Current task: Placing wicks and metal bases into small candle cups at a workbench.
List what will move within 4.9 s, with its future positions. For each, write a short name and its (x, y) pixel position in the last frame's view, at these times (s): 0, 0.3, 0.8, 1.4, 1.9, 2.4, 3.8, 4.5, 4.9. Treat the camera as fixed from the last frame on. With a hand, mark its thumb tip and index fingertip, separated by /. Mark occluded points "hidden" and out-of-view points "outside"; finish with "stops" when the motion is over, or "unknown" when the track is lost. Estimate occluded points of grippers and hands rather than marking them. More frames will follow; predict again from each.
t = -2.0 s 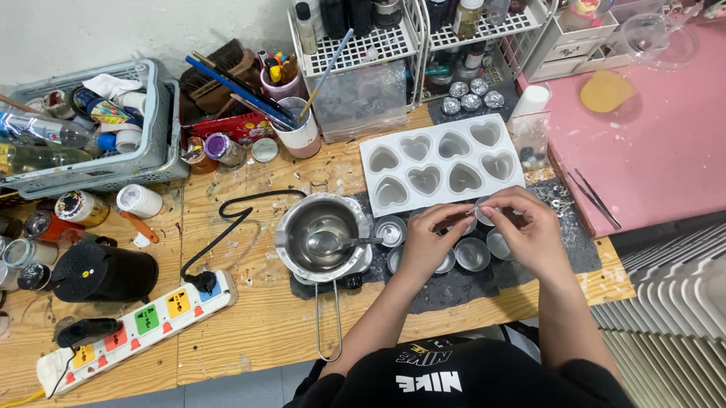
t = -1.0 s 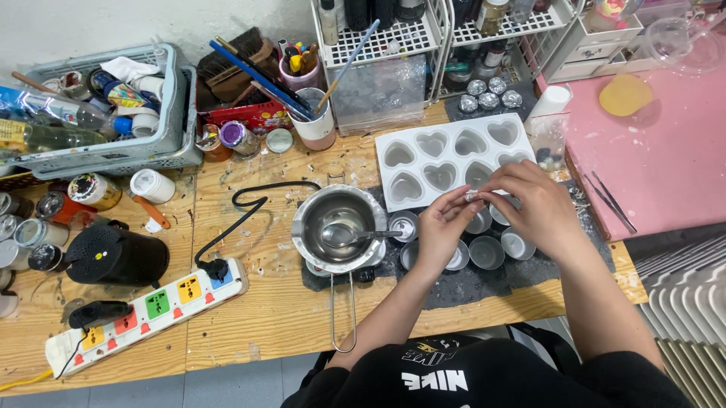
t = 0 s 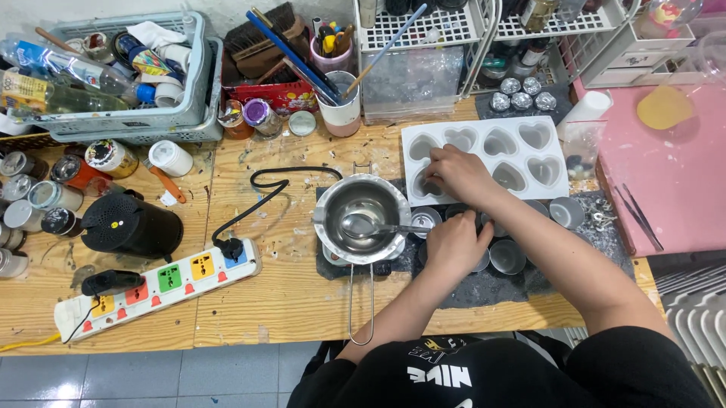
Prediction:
left hand: (491, 224)/(472, 226) (490, 228)/(470, 232) (490, 227)/(471, 232) (491, 227)/(474, 227) (491, 227)/(472, 231) (491, 226)/(473, 228) (492, 227)/(473, 229) (490, 225)/(473, 229) (515, 235)/(510, 219)
right hand: (432, 183)/(431, 179) (432, 182)/(430, 179) (432, 183)/(434, 184) (421, 184)/(427, 180) (420, 185)/(420, 181) (432, 182)/(432, 178) (430, 182)/(432, 176) (434, 183)/(428, 179) (536, 169)/(537, 155)

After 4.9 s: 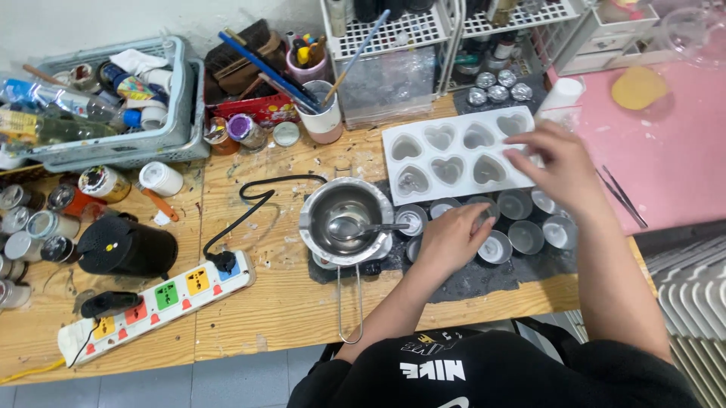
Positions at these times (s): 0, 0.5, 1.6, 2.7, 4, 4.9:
wick with metal base: hidden hidden hidden (563, 235) (486, 209) (434, 134)
left hand: (493, 223)/(488, 208) (529, 235)/(533, 218) (565, 171)/(561, 175) (558, 244)/(557, 226) (479, 219)/(481, 204) (470, 225)/(465, 201)
right hand: (508, 157)/(507, 142) (576, 209)/(580, 193) (591, 200)/(597, 198) (556, 236)/(556, 224) (493, 217)/(491, 205) (438, 137)/(439, 133)

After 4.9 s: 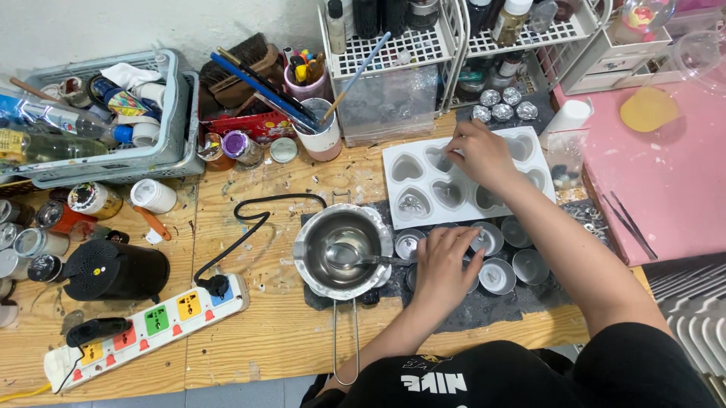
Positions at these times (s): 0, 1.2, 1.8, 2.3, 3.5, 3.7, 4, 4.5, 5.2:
left hand: (482, 256)/(477, 230) (483, 259)/(468, 230) (483, 258)/(468, 229) (484, 258)/(468, 229) (479, 253)/(469, 225) (499, 257)/(495, 231) (554, 267)/(555, 244) (574, 201)/(573, 199) (603, 243)/(607, 235)
right hand: (449, 159)/(450, 154) (449, 159)/(449, 157) (442, 161)/(445, 157) (453, 160)/(451, 157) (626, 199)/(632, 193) (604, 234)/(613, 226) (594, 240)/(600, 234) (601, 234)/(608, 234) (620, 237)/(624, 228)

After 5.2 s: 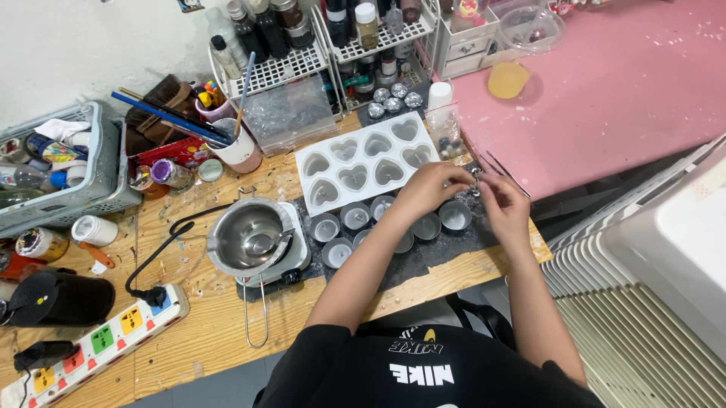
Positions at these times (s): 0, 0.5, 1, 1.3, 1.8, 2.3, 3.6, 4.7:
wick with metal base: (476, 179) (441, 201) (416, 206) (408, 206) (401, 198) (383, 172) (370, 144) (370, 145)
left hand: (467, 190)/(469, 183) (434, 206)/(439, 200) (409, 219)/(413, 206) (403, 217)/(405, 204) (396, 208)/(402, 197) (376, 195)/(377, 179) (376, 207)/(374, 194) (396, 211)/(395, 193)
right hand: (481, 183)/(483, 175) (446, 208)/(447, 203) (420, 211)/(420, 202) (417, 207)/(417, 198) (408, 198)/(406, 188) (391, 175)/(388, 167) (371, 144)/(374, 141) (467, 180)/(469, 168)

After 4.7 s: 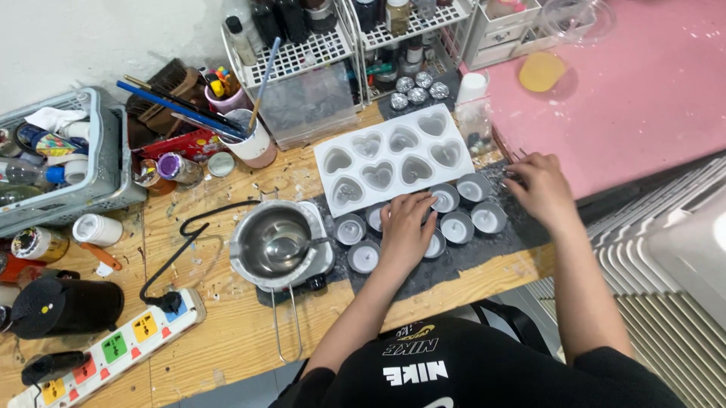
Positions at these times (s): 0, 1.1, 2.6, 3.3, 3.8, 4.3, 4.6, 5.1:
wick with metal base: hidden (510, 188) (464, 231) (445, 216) (440, 126) (433, 125) stops
left hand: (435, 218)/(434, 199) (506, 199)/(509, 179) (458, 233)/(452, 237) (442, 224)/(439, 218) (408, 204)/(429, 205) (401, 201)/(420, 208) stops
right hand: (507, 185)/(509, 172) (525, 193)/(523, 184) (473, 239)/(473, 229) (459, 218)/(456, 211) (445, 126)/(447, 122) (436, 126)/(437, 123) stops

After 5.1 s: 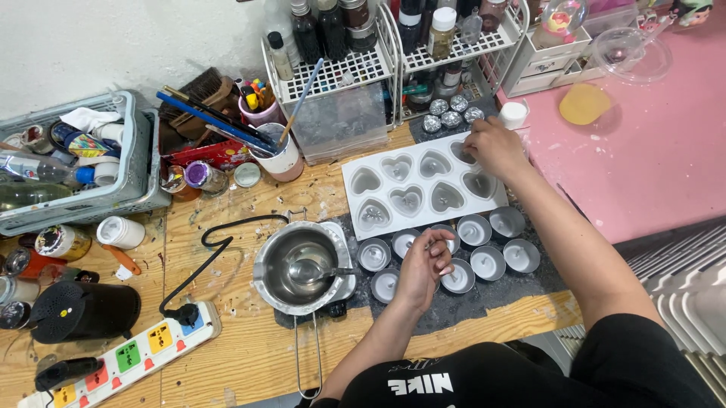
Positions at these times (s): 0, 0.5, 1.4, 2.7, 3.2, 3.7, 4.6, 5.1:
wick with metal base: hidden (427, 243) (453, 252) (472, 268) (461, 262) (458, 255) (465, 260) (473, 256)
left hand: (427, 230)/(450, 240) (416, 231)/(453, 225) (450, 244)/(454, 255) (467, 264)/(461, 262) (445, 248)/(452, 256) (451, 251)/(448, 253) (452, 247)/(459, 261) (463, 253)/(464, 252)
right hand: (469, 152)/(469, 149) (469, 225)/(468, 213) (461, 260)/(462, 247) (476, 250)/(468, 260) (479, 250)/(469, 256) (466, 264)/(470, 260) (472, 270)/(476, 260) (474, 266)/(484, 254)

